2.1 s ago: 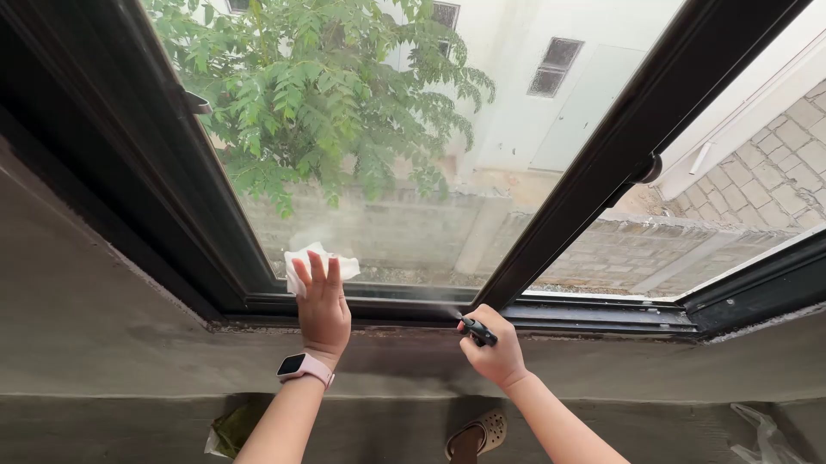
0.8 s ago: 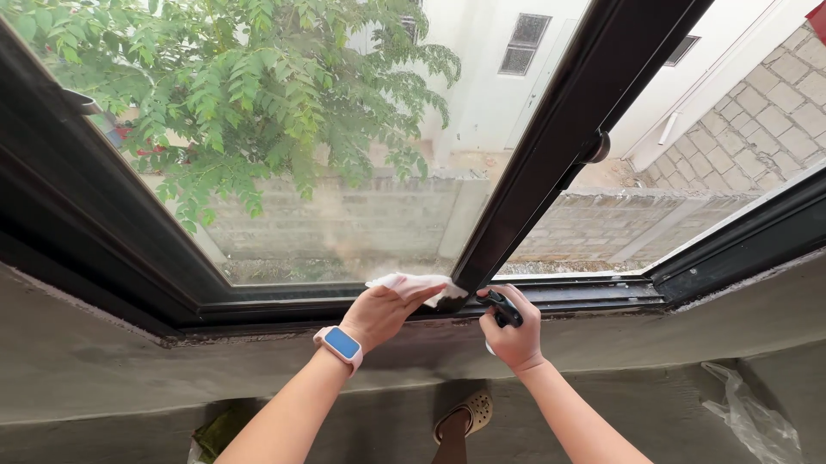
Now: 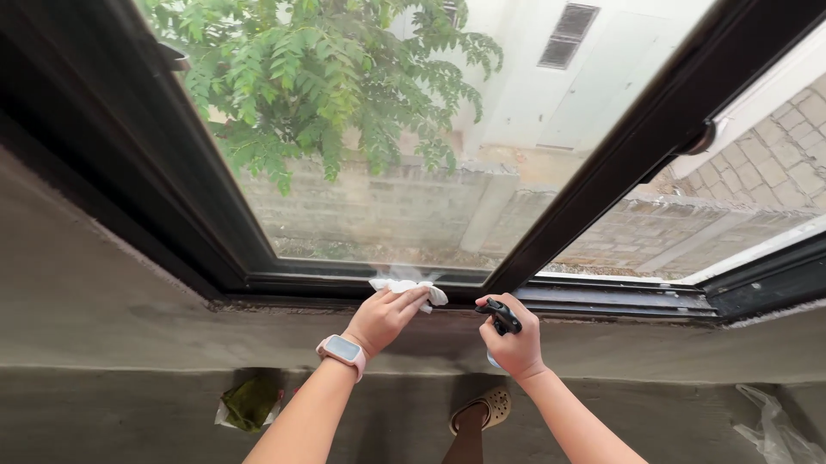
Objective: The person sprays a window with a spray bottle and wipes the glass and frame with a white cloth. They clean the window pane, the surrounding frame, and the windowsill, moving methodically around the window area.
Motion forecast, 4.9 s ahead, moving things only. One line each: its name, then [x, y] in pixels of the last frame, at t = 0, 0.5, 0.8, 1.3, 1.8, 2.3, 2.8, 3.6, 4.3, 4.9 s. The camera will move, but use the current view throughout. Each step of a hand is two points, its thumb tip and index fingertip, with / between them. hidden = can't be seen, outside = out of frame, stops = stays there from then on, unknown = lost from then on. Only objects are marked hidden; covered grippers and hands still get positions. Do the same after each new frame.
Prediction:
clear spray bottle with black trigger: [499, 322] [436, 326] [434, 325] [493, 336] [528, 350] [502, 329] [502, 245] [460, 242] [456, 248] [466, 245]
white cloth: [409, 290] [260, 286] [301, 289] [415, 289] [447, 292] [455, 141] [373, 111] [256, 190] [223, 83] [282, 71]
left hand: [413, 303]/[429, 294] [269, 295]/[280, 284] [309, 293]/[319, 281] [415, 295]/[432, 284] [449, 299]/[466, 291] [462, 176]/[496, 165] [393, 152]/[421, 137] [278, 212]/[282, 180] [258, 127]/[258, 63] [343, 119]/[344, 71]
right hand: [492, 319]/[478, 308] [431, 326]/[413, 316] [429, 324]/[411, 314] [485, 335]/[472, 320] [520, 350]/[508, 332] [495, 323]/[483, 310] [485, 239]/[475, 212] [445, 237]/[445, 218] [441, 243]/[432, 224] [452, 241]/[444, 219]

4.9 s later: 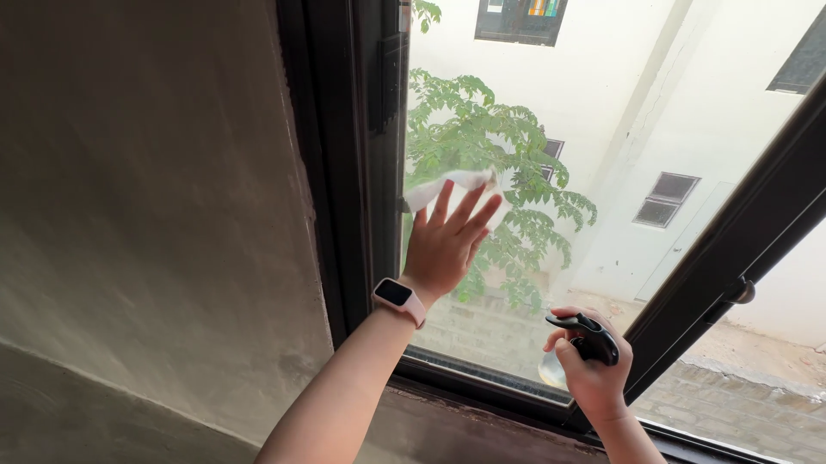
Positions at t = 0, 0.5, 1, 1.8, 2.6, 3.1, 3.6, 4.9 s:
clear spray bottle with black trigger: [577, 345] [591, 329] [602, 302] [579, 286] [577, 287] [583, 287] [598, 250] [600, 250]
white cloth: [454, 193] [476, 143] [481, 165] [459, 194] [479, 201] [499, 212] [494, 212] [395, 168]
left hand: [486, 228]/[499, 198] [507, 182]/[522, 147] [506, 203]/[524, 168] [480, 225]/[493, 195] [488, 231]/[509, 203] [511, 240]/[538, 218] [502, 238]/[527, 211] [417, 190]/[413, 158]
right hand: [563, 339]/[558, 318] [576, 322]/[582, 303] [584, 299]/[582, 264] [560, 286]/[553, 256] [559, 284]/[552, 256] [571, 280]/[560, 262] [584, 240]/[572, 224] [580, 243]/[573, 248]

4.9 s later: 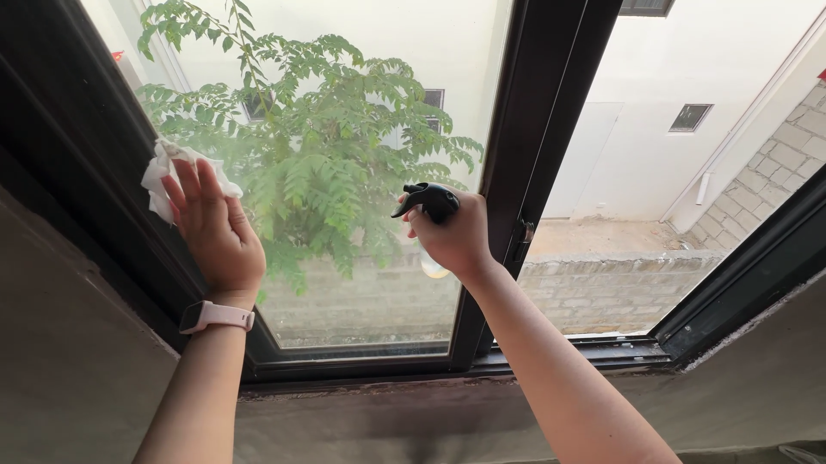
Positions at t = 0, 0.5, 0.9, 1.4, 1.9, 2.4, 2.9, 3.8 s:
clear spray bottle with black trigger: [431, 215] [428, 214] [419, 214] [404, 266] [316, 342] [289, 349] [226, 332] [162, 316]
white cloth: [185, 178] [183, 148] [240, 204] [291, 288] [305, 312] [322, 342] [382, 217] [292, 249]
left hand: [228, 196]/[204, 161] [222, 173]/[209, 134] [261, 228]/[267, 195] [296, 316]/[300, 286] [342, 361]/[344, 341] [309, 343]/[314, 313] [244, 322]/[239, 311] [187, 309]/[181, 302]
right hand: [412, 212]/[405, 220] [412, 212]/[399, 214] [405, 211]/[387, 213] [395, 260]/[377, 249] [296, 318]/[294, 326] [324, 347]/[320, 338] [395, 221]/[402, 238] [287, 298]/[266, 263]

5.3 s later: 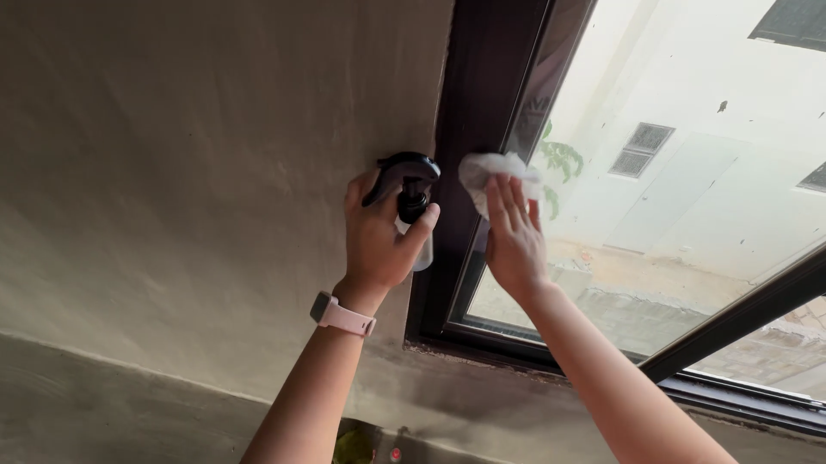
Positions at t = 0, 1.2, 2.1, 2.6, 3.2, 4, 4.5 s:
clear spray bottle with black trigger: [412, 204] [388, 185] [379, 188] [390, 187] [395, 180] stops
white cloth: [498, 179] [472, 165] [464, 177] [470, 169] [467, 188] [505, 75] [493, 112]
left hand: [436, 202]/[416, 202] [409, 200]/[426, 150] [401, 205]/[417, 162] [410, 201]/[424, 157] [416, 193]/[428, 149] stops
right hand: [492, 227]/[490, 183] [450, 201]/[443, 167] [439, 215]/[436, 178] [445, 209]/[445, 173] [441, 221]/[438, 192] [469, 114]/[474, 103] [453, 139]/[467, 92]

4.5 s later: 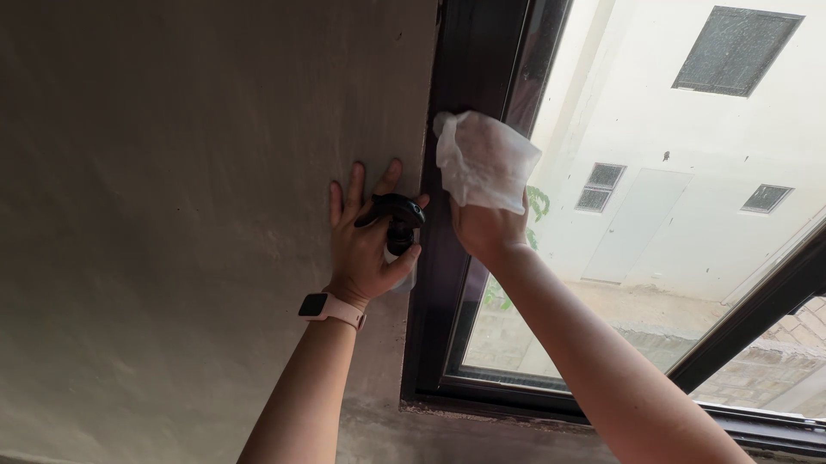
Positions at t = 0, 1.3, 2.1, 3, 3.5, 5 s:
clear spray bottle with black trigger: [400, 233] [398, 226] [387, 233] [458, 193] [490, 191] [490, 145]
white cloth: [485, 160] [469, 236] [505, 49] [749, 147] [734, 111] [585, 30]
left hand: [420, 242]/[429, 198] [417, 239]/[425, 192] [409, 240]/[414, 201] [476, 200]/[479, 173] [511, 205]/[519, 141] [506, 154]/[505, 84]
right hand: [450, 187]/[459, 144] [441, 265]/[438, 244] [462, 78]/[470, 105] [689, 151]/[776, 121] [616, 153]/[687, 85] [547, 91]/[552, 19]

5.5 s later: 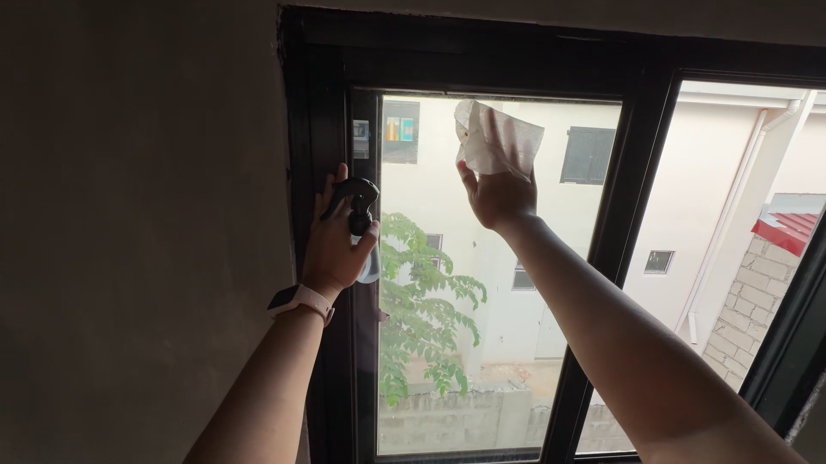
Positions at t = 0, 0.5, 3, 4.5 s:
clear spray bottle with black trigger: [360, 222] [377, 275] [423, 280] [531, 312]
white cloth: [498, 139] [505, 237] [508, 253] [534, 289]
left hand: [379, 227]/[364, 181] [396, 282]/[377, 249] [435, 273]/[411, 233] [543, 316]/[536, 312]
right hand: [461, 163]/[471, 133] [466, 259]/[481, 217] [514, 266]/[493, 246] [527, 290]/[526, 282]

